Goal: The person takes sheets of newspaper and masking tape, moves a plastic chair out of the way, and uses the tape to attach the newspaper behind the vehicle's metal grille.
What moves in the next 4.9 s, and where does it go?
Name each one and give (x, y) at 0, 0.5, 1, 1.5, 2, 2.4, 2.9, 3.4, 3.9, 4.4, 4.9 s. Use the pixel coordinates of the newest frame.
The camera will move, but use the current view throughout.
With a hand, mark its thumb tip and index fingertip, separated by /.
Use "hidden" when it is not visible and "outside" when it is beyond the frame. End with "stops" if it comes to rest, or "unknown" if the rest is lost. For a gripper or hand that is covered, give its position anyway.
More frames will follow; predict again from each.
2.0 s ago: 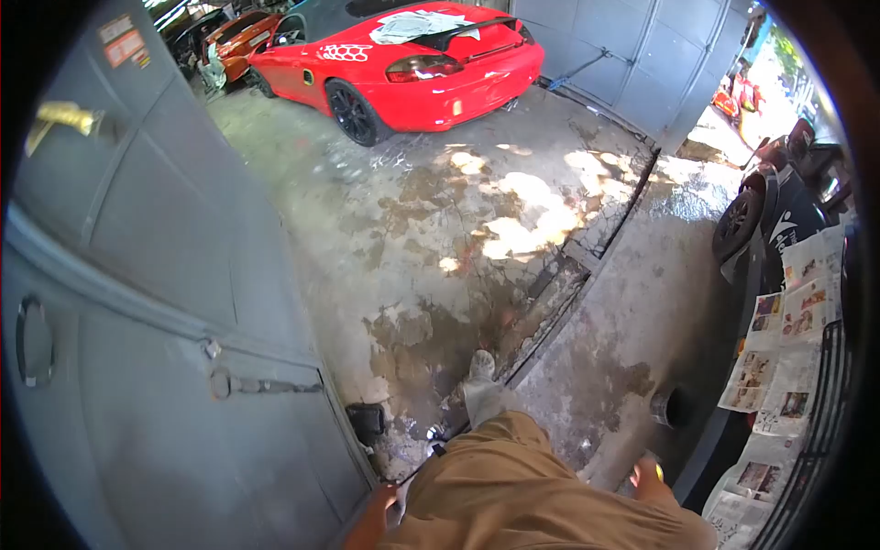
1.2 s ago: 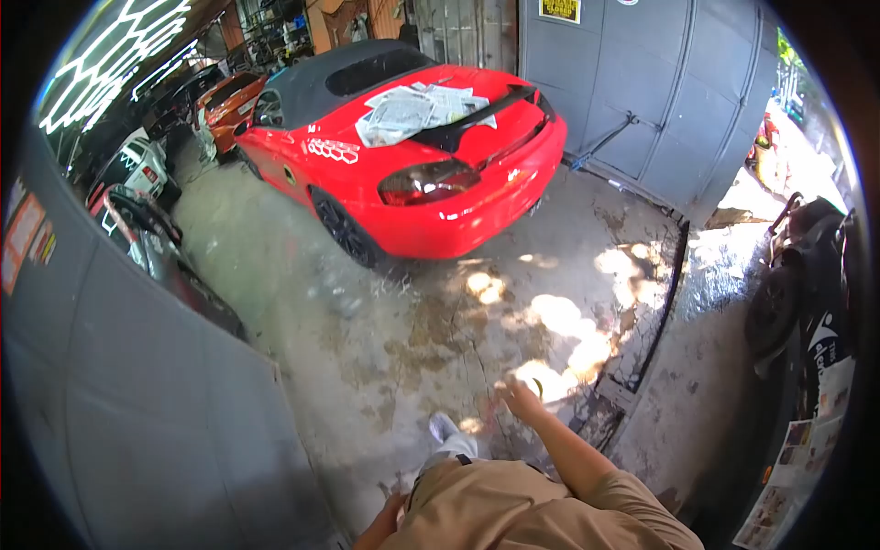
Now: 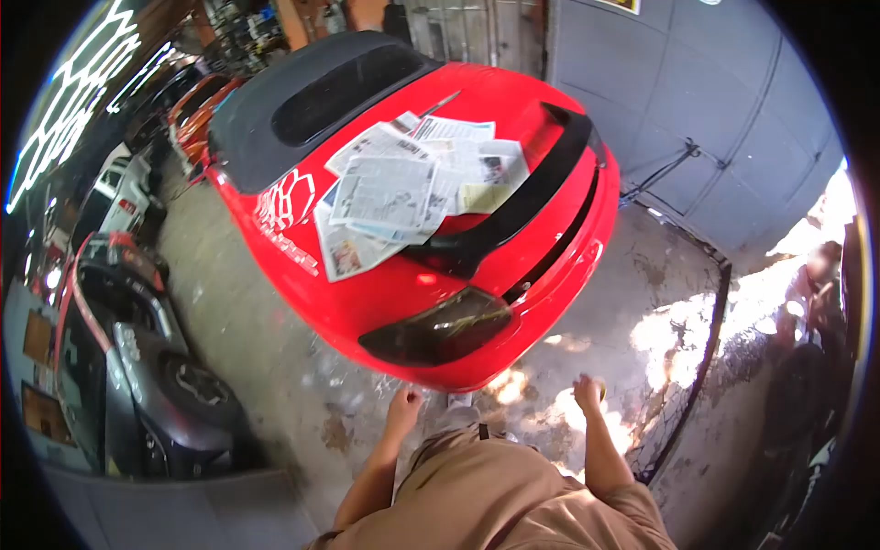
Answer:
newspaper sheet: (488, 175) (485, 162) (492, 113) (447, 9) (596, 293) (592, 305) (598, 276) (589, 271) (585, 273) (591, 261) (627, 335)
masking tape roll: (600, 390) (574, 439) (544, 485) (601, 353) (600, 341) (599, 329) (598, 312) (587, 309) (589, 310) (641, 417) (669, 505)
left hand: (420, 396)/(417, 397) (477, 206)/(482, 192) (471, 121)/(469, 124) (414, 44)/(426, 42) (524, 289)/(537, 299) (543, 261)/(553, 260) (555, 286)/(562, 288) (550, 290)/(555, 293) (546, 295)/(553, 296) (521, 227)/(523, 227) (521, 159)/(528, 159)
right hand: (574, 381)/(580, 374) (527, 494)/(530, 498) (531, 464)/(537, 466) (570, 342)/(584, 334) (656, 328)/(671, 315) (663, 346)/(661, 348) (552, 303)/(576, 290) (543, 303)/(566, 291) (546, 304)/(561, 295) (634, 342)/(634, 342) (684, 505)/(685, 502)

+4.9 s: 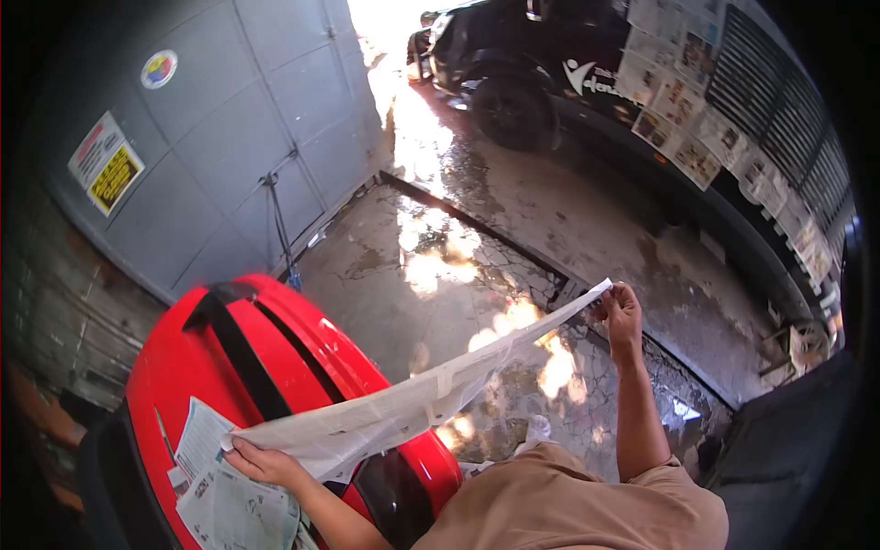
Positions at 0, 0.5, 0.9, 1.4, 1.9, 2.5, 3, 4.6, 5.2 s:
newspaper sheet: (419, 399) (655, 354) (742, 355) (744, 337) (768, 293) (773, 233) (729, 186) (519, 83) (454, 71)
masking tape roll: (601, 308) (720, 358) (737, 344) (785, 329) (810, 299) (810, 278) (750, 195) (510, 56) (463, 43)
left hand: (231, 439)/(231, 427) (620, 363)/(617, 360) (716, 351)/(719, 349) (693, 328)/(691, 329) (708, 250)/(707, 251) (752, 199)/(751, 202) (742, 198)/(742, 198) (516, 107)/(517, 110) (436, 97)/(435, 100)
right hand: (604, 291)/(601, 289) (696, 352)/(704, 346) (725, 360)/(726, 354) (773, 328)/(775, 327) (801, 291)/(801, 295) (801, 268)/(805, 269) (749, 201)/(748, 199) (518, 60)/(517, 60) (464, 45)/(464, 46)

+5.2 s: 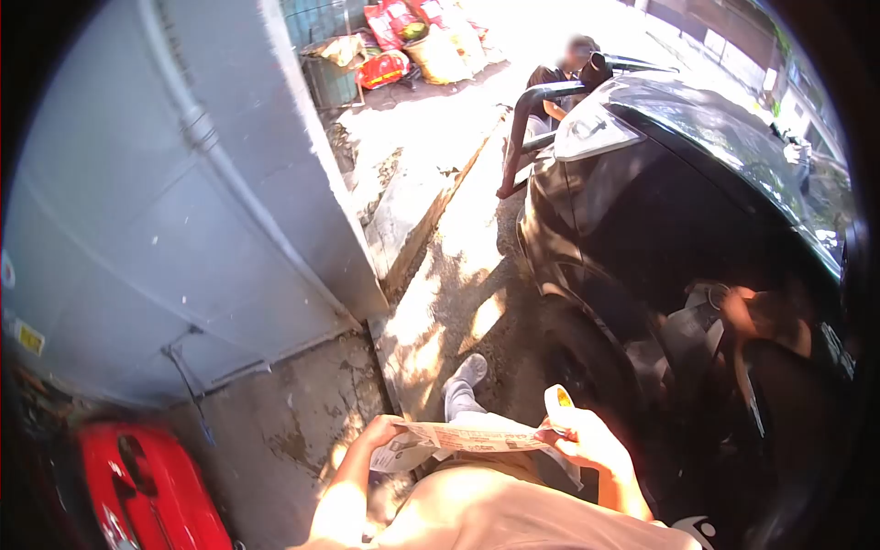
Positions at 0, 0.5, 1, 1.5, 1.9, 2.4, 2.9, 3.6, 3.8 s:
newspaper sheet: (467, 439) (455, 271) (465, 179) (457, 146) (453, 143) (456, 140) (460, 150) (472, 126) (475, 128)
masking tape roll: (560, 403) (532, 193) (523, 129) (477, 86) (469, 81) (470, 84) (470, 97) (520, 74) (522, 72)
left hand: (408, 428)/(407, 426) (378, 305)/(383, 308) (423, 208)/(428, 209) (425, 188)/(425, 189) (420, 189)/(425, 192) (421, 180)/(425, 184) (429, 180)/(430, 184) (442, 154)/(442, 154) (439, 160)/(440, 161)
right hand: (540, 436)/(542, 432) (523, 207)/(524, 212) (506, 131)/(508, 137) (462, 84)/(464, 92) (457, 78)/(459, 84) (457, 81)/(457, 88) (458, 94)/(456, 102) (505, 80)/(507, 80) (506, 76)/(509, 77)

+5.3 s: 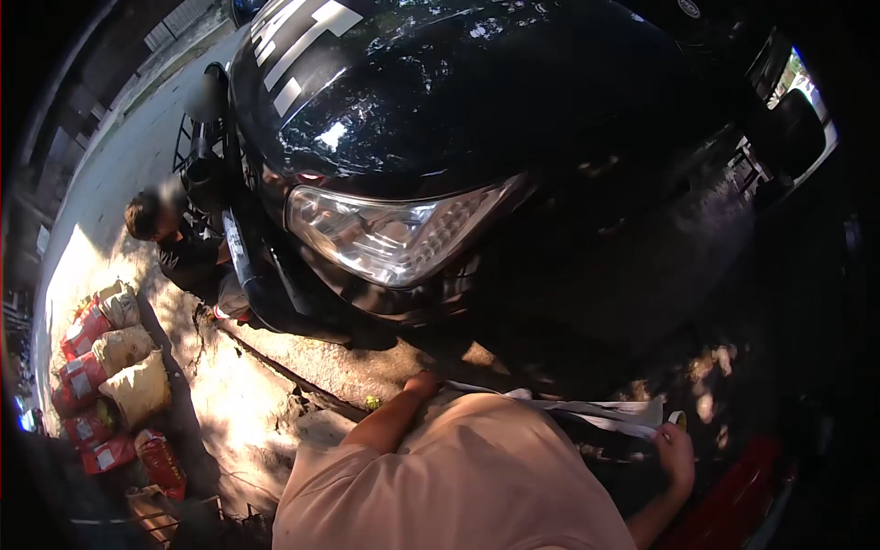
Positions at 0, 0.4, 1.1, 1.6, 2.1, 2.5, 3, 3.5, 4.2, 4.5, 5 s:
newspaper sheet: (571, 408) (636, 394) (700, 345) (734, 310) (754, 279) (775, 252) (784, 224) (782, 200) (784, 174) (777, 162) (773, 152)
masking tape roll: (677, 422) (725, 433) (759, 394) (782, 337) (797, 290) (808, 276) (812, 236) (805, 203) (804, 185) (796, 169) (791, 161)
left hand: (443, 385)/(443, 380) (528, 342)/(525, 340) (642, 267)/(639, 269) (670, 245)/(668, 248) (695, 247)/(695, 249) (738, 208)/(736, 208) (745, 192)/(744, 193) (748, 184)/(747, 184) (757, 152)/(755, 152) (755, 152)/(755, 152) (752, 139)/(752, 138)
right hand: (656, 435)/(659, 436) (708, 433)/(708, 434) (750, 383)/(749, 386) (776, 329)/(774, 332) (792, 285)/(792, 287) (804, 270)/(803, 272) (809, 233)/(809, 234) (802, 200)/(802, 201) (801, 182)/(801, 183) (793, 167)/(793, 168) (788, 159)/(788, 159)

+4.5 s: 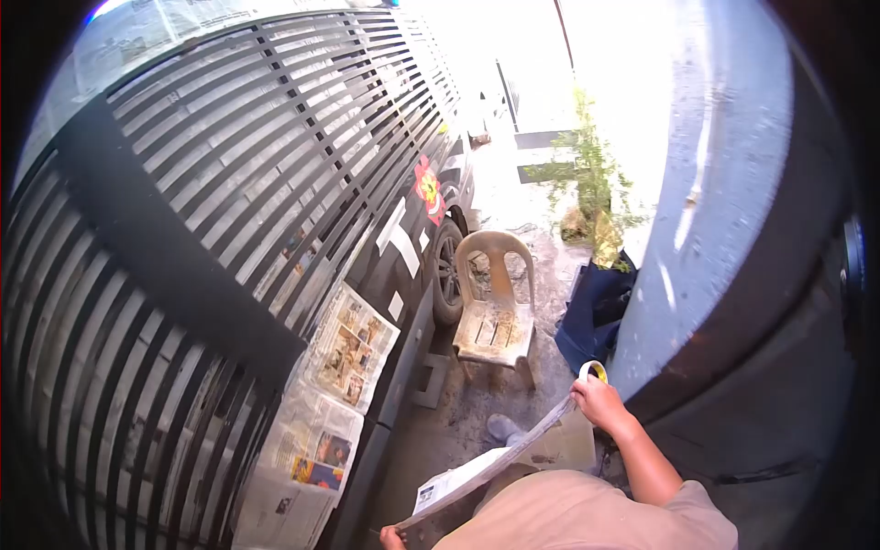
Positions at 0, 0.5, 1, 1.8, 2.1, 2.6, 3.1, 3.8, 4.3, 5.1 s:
newspaper sheet: (488, 467) (486, 362) (468, 344) (481, 305) (472, 281) (463, 275) (477, 276) (479, 289) (480, 288) (477, 259)
masking tape roll: (593, 375) (570, 287) (536, 263) (531, 248) (529, 241) (527, 240) (534, 238) hidden hidden (585, 211)
beige plastic chair: (494, 311) (494, 311) (494, 311) (494, 311) (490, 291) (489, 284) (492, 306) (504, 283) (536, 272) (537, 262)
left hand: (393, 526)/(393, 526) (402, 422)/(401, 418) (406, 423)/(403, 423) (421, 374)/(420, 376) (419, 317)/(418, 321) (402, 301)/(401, 305) (403, 328)/(401, 330) (436, 319)/(433, 320) (443, 289)/(441, 291) (450, 265)/(448, 266)
right hand: (574, 395)/(575, 393) (553, 296)/(555, 296) (523, 271)/(524, 272) (521, 252)/(521, 255) (519, 246)/(521, 248) (516, 244)/(516, 246) (516, 245)/(525, 241) (525, 228)/(526, 230) (566, 224)/(572, 227) (567, 212)/(578, 209)

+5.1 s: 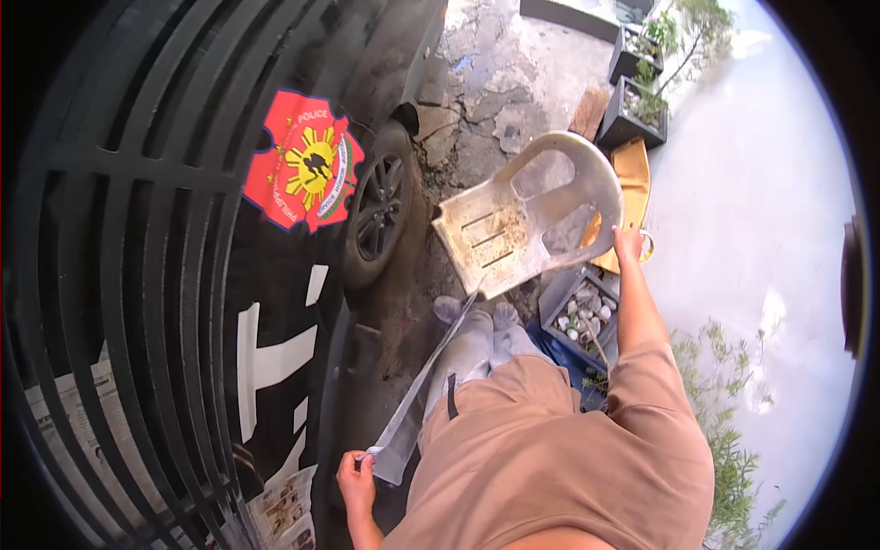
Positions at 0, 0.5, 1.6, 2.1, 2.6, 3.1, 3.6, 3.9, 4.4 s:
newspaper sheet: (417, 392) (415, 336) (436, 283) (439, 272) (461, 260) (455, 259) (411, 287) (402, 298) (433, 277)
masking tape roll: (642, 246) (630, 181) hidden hidden hidden hidden hidden hidden hidden
beige plastic chair: (525, 220) (519, 215) (577, 189) (576, 180) (574, 182) (579, 214) (578, 197) (577, 194) (556, 185)
left hand: (369, 457)/(366, 457) (366, 414)/(363, 415) (393, 385)/(389, 387) (395, 356)/(391, 359) (396, 349)/(393, 350) (389, 348)/(386, 350) (356, 356)/(354, 357) (361, 364)/(358, 364) (388, 345)/(386, 346)
right hand: (612, 225)/(632, 223) (599, 178)/(613, 172) (651, 203)/(661, 206) (638, 216)/(651, 223) (615, 238)/(614, 238) (627, 280)/(624, 280) (634, 243)/(643, 241) (636, 238)/(639, 240) (622, 220)/(624, 218)

